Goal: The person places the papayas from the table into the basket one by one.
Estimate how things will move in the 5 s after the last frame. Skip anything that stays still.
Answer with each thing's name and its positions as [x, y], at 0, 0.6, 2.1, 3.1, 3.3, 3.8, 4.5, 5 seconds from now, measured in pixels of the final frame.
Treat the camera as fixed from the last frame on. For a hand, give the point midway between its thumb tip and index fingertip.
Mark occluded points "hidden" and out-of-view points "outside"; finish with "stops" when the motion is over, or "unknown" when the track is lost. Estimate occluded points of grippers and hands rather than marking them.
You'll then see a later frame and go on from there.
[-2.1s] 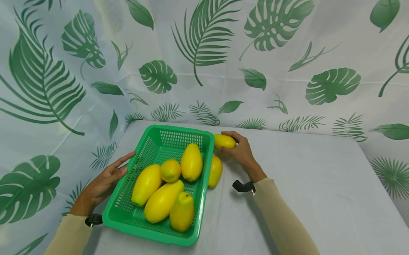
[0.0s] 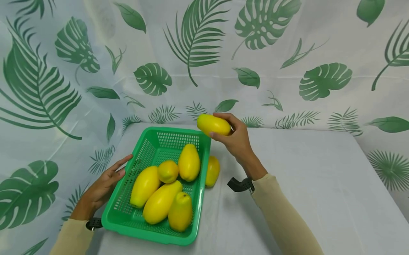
yellow papaya: [213, 125] [205, 125] [192, 143] stops
right hand: [219, 123] [210, 124] [200, 133] [218, 139] [218, 143] [218, 153] [215, 163] [212, 169]

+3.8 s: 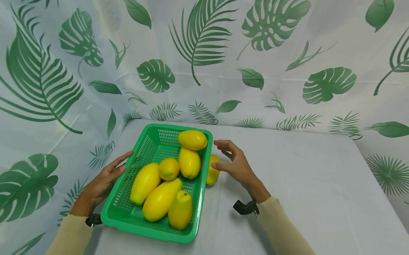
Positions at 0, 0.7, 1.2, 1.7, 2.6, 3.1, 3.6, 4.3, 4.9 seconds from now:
yellow papaya: [213, 170] [213, 171] [213, 175] [216, 171] [224, 158] [222, 155] [218, 155] [208, 157] [199, 157]
right hand: [220, 153] [216, 163] [213, 168] [219, 163] [229, 150] [227, 148] [224, 147] [213, 150] [203, 149]

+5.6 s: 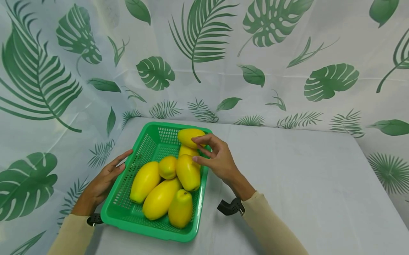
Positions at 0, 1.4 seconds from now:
right hand: [201, 149] [211, 147]

